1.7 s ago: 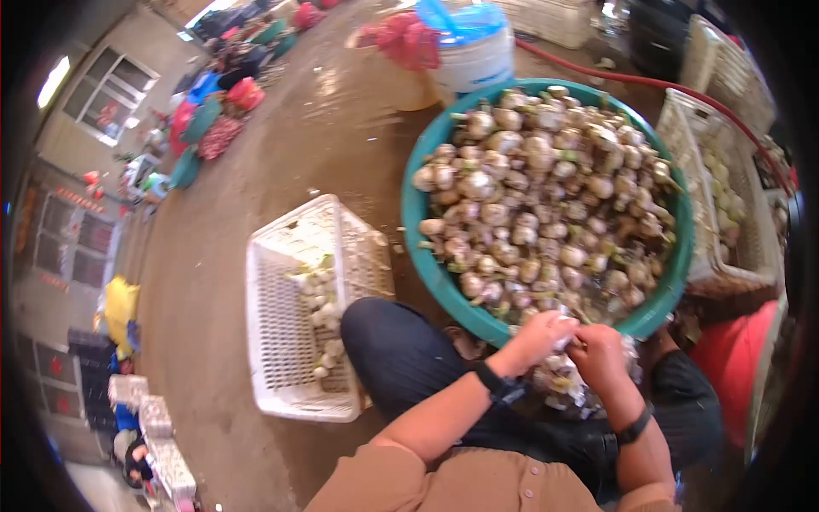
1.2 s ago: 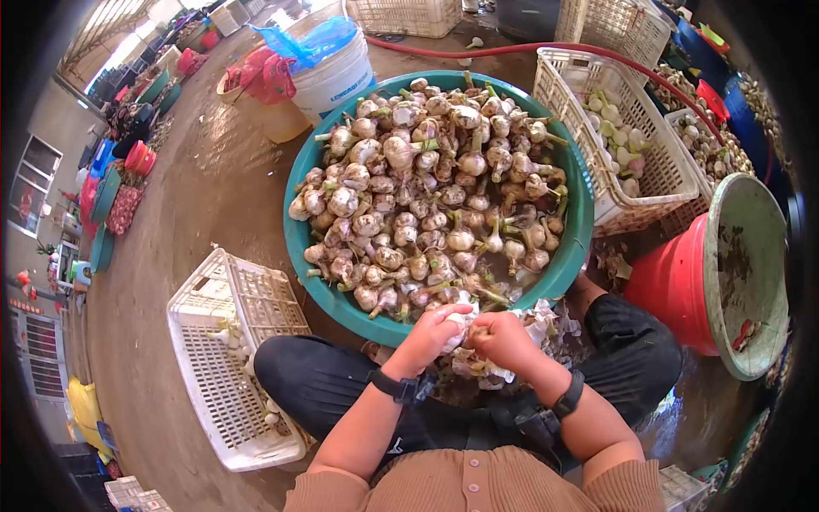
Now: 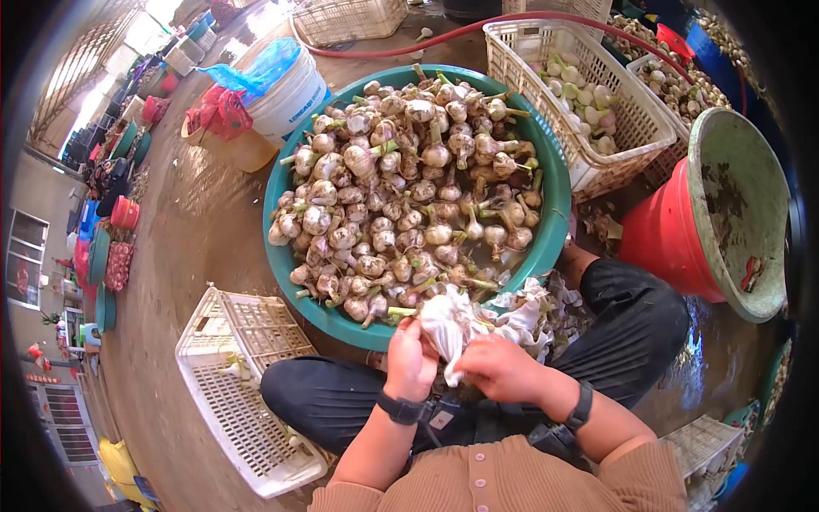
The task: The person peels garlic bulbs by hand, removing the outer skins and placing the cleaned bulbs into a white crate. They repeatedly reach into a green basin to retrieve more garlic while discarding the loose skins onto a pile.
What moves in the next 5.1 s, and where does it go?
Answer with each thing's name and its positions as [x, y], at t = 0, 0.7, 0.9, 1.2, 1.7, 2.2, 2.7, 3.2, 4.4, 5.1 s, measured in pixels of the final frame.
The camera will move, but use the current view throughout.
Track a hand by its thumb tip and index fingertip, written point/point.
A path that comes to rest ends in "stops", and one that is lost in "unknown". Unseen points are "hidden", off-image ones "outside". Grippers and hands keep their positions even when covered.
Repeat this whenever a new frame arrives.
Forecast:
garlic bulb: [436, 316] [419, 302] [429, 308] [395, 313] [509, 191] hidden hidden hidden hidden hidden
garlic bulb: hidden hidden hidden hidden hidden [462, 239] [433, 300] [448, 307] [305, 316] hidden
left hand: [417, 313]/[425, 305] [412, 319]/[399, 313] [427, 321]/[414, 318] [370, 309]/[383, 309] [332, 309]/[323, 301] [404, 278]/[410, 275] [433, 288]/[436, 287] [449, 325]/[447, 291] [302, 334]/[304, 317] [420, 277]/[428, 277]
right hand: [469, 372]/[463, 368] [454, 326]/[444, 304] [453, 324]/[443, 313] [494, 358]/[492, 349] [549, 179]/[499, 180] [473, 250]/[473, 266] [446, 311]/[455, 313] [461, 291]/[454, 301] [434, 330]/[442, 306] [453, 297]/[448, 290]

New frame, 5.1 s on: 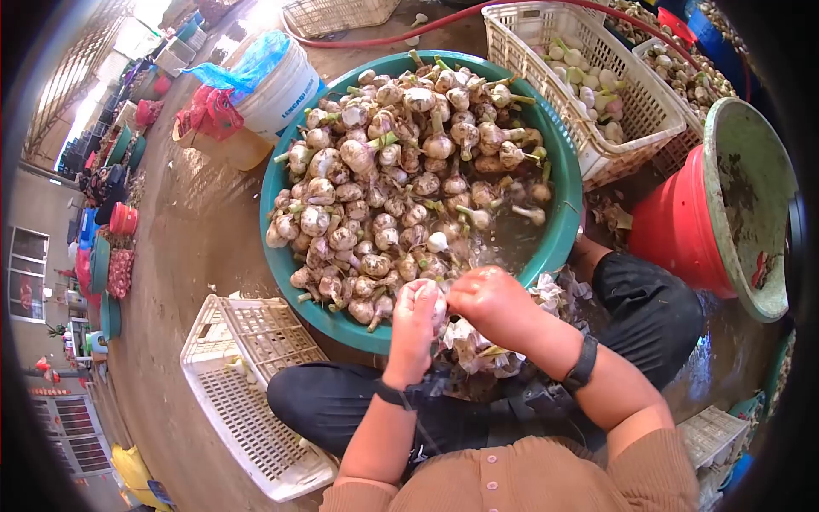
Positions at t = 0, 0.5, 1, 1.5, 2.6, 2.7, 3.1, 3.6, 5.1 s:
garlic bulb: [433, 305] [440, 317] [451, 321] [443, 329] [458, 324] [457, 330] [432, 327] [430, 329] [450, 324]
left hand: [427, 284]/[436, 283] [430, 303]/[444, 291] [450, 309]/[455, 299] [449, 323]/[454, 306] [467, 334]/[454, 305] [467, 349]/[471, 314] [443, 336]/[428, 298] [446, 339]/[428, 305] [460, 332]/[455, 313]
right hand: [463, 304]/[458, 296] [462, 316]/[460, 318] [465, 332]/[469, 333] [460, 350]/[470, 350] [472, 308]/[467, 302] [467, 311]/[462, 321] [466, 338]/[458, 327] [463, 335]/[459, 329] [477, 307]/[466, 311]

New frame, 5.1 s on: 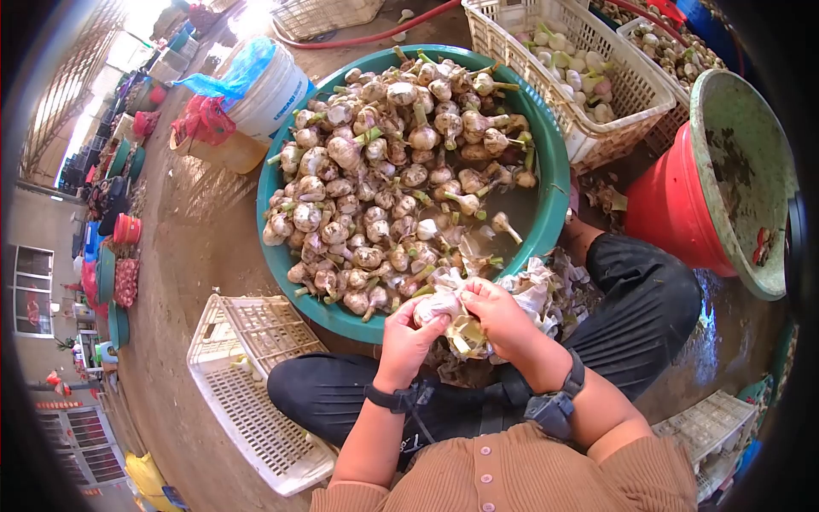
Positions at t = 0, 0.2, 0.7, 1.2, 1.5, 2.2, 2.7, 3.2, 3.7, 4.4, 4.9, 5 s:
garlic bulb: [435, 308] [430, 311] [386, 318] [423, 320] [421, 318] [375, 318] [235, 400] hidden hidden hidden hidden hidden
small garlic bulb: [500, 223] [500, 223] [500, 223] [500, 223] [500, 223] [500, 223] [466, 251] [431, 278] [434, 306] [435, 304] [234, 364] [204, 381]
garlic bulb: hidden hidden hidden hidden hidden hidden hidden [475, 216] [475, 216] [475, 216] [447, 251] [442, 257]
left hand: [445, 316]/[440, 298] [444, 317]/[433, 296] [364, 322]/[389, 299] [423, 337]/[408, 302] [399, 322]/[417, 301] [350, 310]/[380, 293] [221, 411]/[215, 402] [428, 268]/[447, 282] [425, 292]/[441, 291] [435, 312]/[430, 302] [247, 384]/[256, 357] [242, 381]/[254, 360]
right hand: [460, 290]/[449, 295] [458, 289]/[448, 294] [539, 245]/[525, 257] [449, 325]/[456, 322] [456, 327]/[460, 327] [465, 360]/[479, 362] [494, 230]/[493, 212] [447, 294]/[454, 292] [448, 307]/[445, 326] [458, 286]/[444, 291] [483, 264]/[490, 239] [494, 232]/[511, 199]

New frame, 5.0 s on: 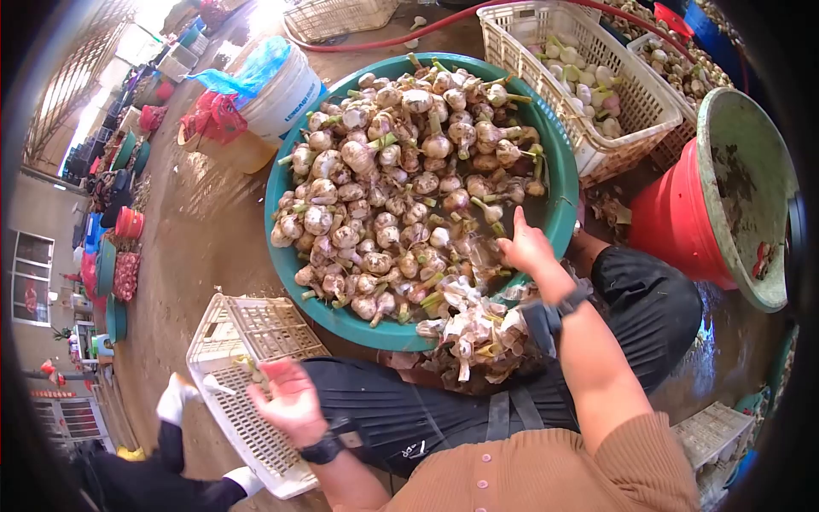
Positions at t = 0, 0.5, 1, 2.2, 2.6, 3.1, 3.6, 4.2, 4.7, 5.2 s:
garlic bulb: [462, 265] [435, 294] [441, 313] [412, 291] [453, 314] [453, 307] [467, 306] [491, 300] hidden hidden
small garlic bulb: hidden [494, 220] [494, 220] [494, 220] [494, 220] [494, 220] [494, 220] [494, 220] [461, 227] [441, 304]
left hand: [248, 383]/[261, 362] [435, 284]/[433, 281] [434, 295]/[439, 289] [385, 294]/[397, 292] [443, 317]/[426, 285] [423, 294]/[436, 283] [443, 316]/[441, 298] [422, 307]/[438, 295] [415, 271]/[423, 268] [431, 293]/[444, 307]
right hand: [505, 242]/[522, 210] [457, 313]/[459, 306] [454, 328]/[464, 326] [497, 358]/[491, 330] [452, 330]/[450, 268] [462, 315]/[460, 318] [485, 296]/[468, 301] [499, 264]/[480, 274] [457, 225]/[462, 230] [461, 327]/[461, 325]

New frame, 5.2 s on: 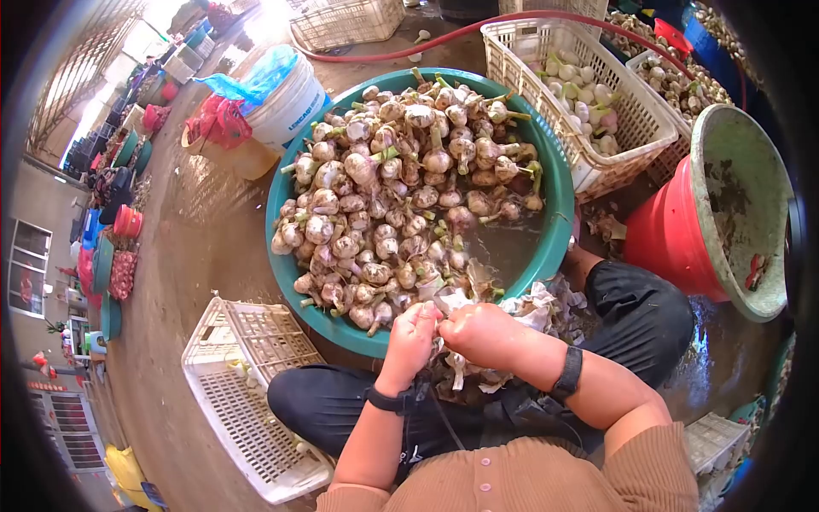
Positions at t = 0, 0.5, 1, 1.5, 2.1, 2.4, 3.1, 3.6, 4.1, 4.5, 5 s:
small garlic bulb: [438, 315] [447, 324] [408, 314] [243, 391] hidden hidden hidden hidden hidden hidden hidden
small garlic bulb: hidden hidden hidden hidden [441, 299] [448, 305] [448, 307] [225, 388] hidden hidden hidden
garlic bulb: hidden hidden hidden hidden [524, 218] [524, 218] [524, 218] [524, 218] [442, 286] [449, 307] [462, 301]
left hand: [429, 303]/[441, 317] [445, 329]/[449, 305] [395, 318]/[405, 314] [259, 373]/[275, 359] [436, 289]/[436, 283] [437, 291]/[444, 287] [437, 315]/[437, 306] [239, 390]/[253, 376] [443, 278]/[451, 277] [430, 295]/[443, 279] [445, 314]/[443, 301]
right hand: [457, 336]/[458, 335] [453, 312]/[450, 309] [477, 355]/[471, 353] [506, 218]/[507, 211] [459, 319]/[465, 316] [459, 308]/[464, 317] [473, 290]/[459, 296] [532, 229]/[527, 216] [463, 313]/[468, 308] [462, 306]/[453, 318] [476, 300]/[464, 310]

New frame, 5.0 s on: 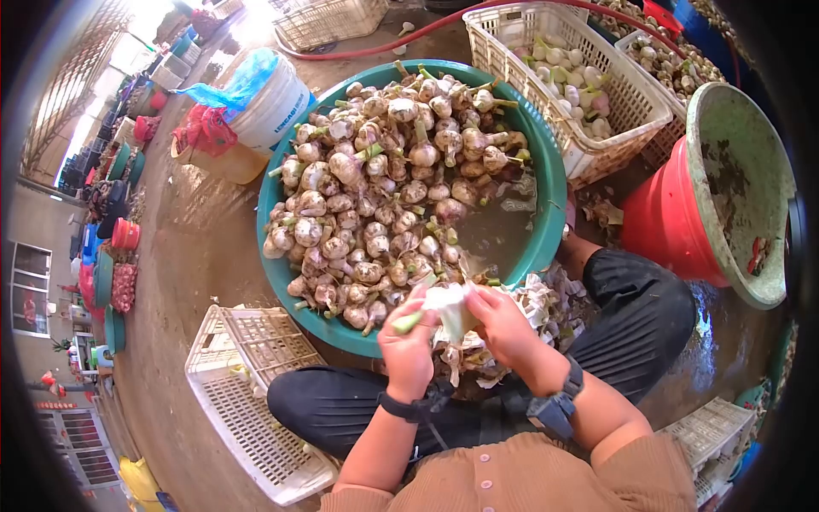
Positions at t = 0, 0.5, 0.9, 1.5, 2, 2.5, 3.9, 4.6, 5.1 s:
garlic bulb: [443, 303] [463, 294] hidden hidden hidden hidden hidden hidden hidden
large garlic bulb: [449, 210] [449, 210] [447, 207] [415, 286] [443, 294] [378, 297] [526, 52] stops
garlic bulb: hidden hidden hidden hidden hidden hidden [416, 290] [442, 280] [402, 295]
left hand: [433, 314]/[431, 301] [384, 296]/[428, 282] [385, 280]/[397, 275] [407, 278]/[410, 269] [441, 317]/[440, 277] [358, 298]/[385, 294] [414, 277]/[415, 272] [436, 302]/[435, 274] [375, 285]/[396, 285]
right hand: [465, 298]/[453, 308] [477, 277]/[464, 282] [437, 209]/[443, 220] [431, 304]/[445, 305] [453, 276]/[443, 285] [575, 264]/[563, 258] [435, 305]/[440, 305] [456, 270]/[445, 277] [516, 291]/[531, 253]

